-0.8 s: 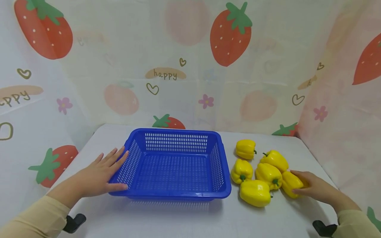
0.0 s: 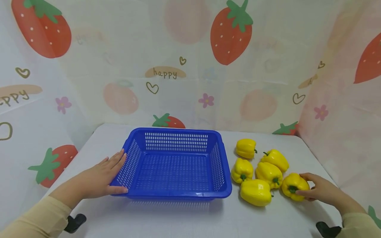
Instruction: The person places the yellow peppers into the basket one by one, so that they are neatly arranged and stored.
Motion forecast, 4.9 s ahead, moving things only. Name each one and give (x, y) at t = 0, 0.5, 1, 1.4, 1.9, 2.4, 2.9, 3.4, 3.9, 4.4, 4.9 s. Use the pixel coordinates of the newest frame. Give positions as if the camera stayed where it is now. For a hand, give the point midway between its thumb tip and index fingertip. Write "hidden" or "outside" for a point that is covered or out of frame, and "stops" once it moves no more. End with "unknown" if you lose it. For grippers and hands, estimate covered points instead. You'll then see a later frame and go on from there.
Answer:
yellow bell pepper: (295, 187) (295, 187) (295, 187) (294, 188) (295, 186) (297, 177) (285, 162) (265, 150) (245, 142) (226, 138) (205, 138)
right hand: (287, 179) (288, 178) (288, 178) (288, 178) (289, 177) (289, 168) (278, 155) (259, 145) (241, 137) (223, 134) (203, 133)

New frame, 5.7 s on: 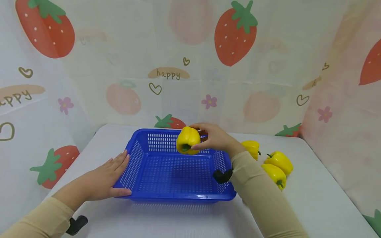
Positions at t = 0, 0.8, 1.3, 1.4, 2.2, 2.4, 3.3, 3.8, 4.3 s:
yellow bell pepper: (188, 141) (165, 147) (157, 150) (157, 150) (160, 156) stops
right hand: (186, 137) (165, 142) (157, 145) (157, 146) (159, 151) (159, 151) (161, 149) (163, 142) (164, 137)

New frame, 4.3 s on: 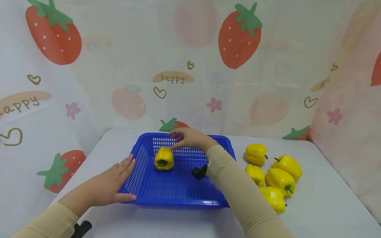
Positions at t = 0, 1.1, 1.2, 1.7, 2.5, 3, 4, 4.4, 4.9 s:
right hand: (168, 140) (208, 128) (212, 129) (231, 131) (264, 142) (270, 153) (270, 165) (273, 171) (272, 174)

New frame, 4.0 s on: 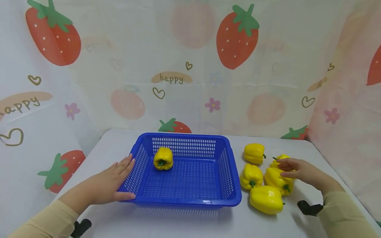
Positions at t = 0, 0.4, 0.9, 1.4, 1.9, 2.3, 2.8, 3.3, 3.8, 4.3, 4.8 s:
yellow bell pepper: (279, 180) (278, 182) (278, 184) (277, 187) (278, 188) (279, 183) (279, 174) (270, 164) (257, 153) (239, 145) (220, 143)
right hand: (268, 164) (270, 170) (269, 173) (269, 175) (270, 176) (272, 172) (272, 164) (263, 155) (251, 145) (234, 139) (216, 137)

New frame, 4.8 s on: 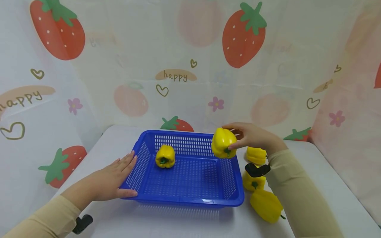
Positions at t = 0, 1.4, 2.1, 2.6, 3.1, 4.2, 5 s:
yellow bell pepper: (224, 143) (189, 147) (183, 155) (183, 158) (184, 161) stops
right hand: (219, 136) (186, 141) (180, 148) (180, 151) (180, 153) (182, 152) (184, 147)

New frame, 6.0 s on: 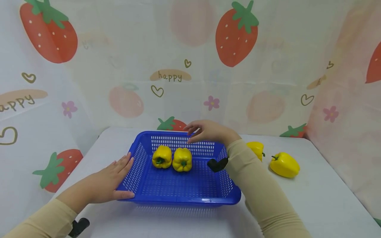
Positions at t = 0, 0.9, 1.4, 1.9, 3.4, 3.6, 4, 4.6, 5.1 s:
yellow bell pepper: (266, 198) (266, 198) (266, 198) (266, 198) (266, 198) (266, 198) (265, 205) (268, 206) (269, 206)
right hand: (184, 136) (206, 131) (225, 136) (239, 148) (253, 184) (253, 185) (254, 188) (256, 190) (260, 192)

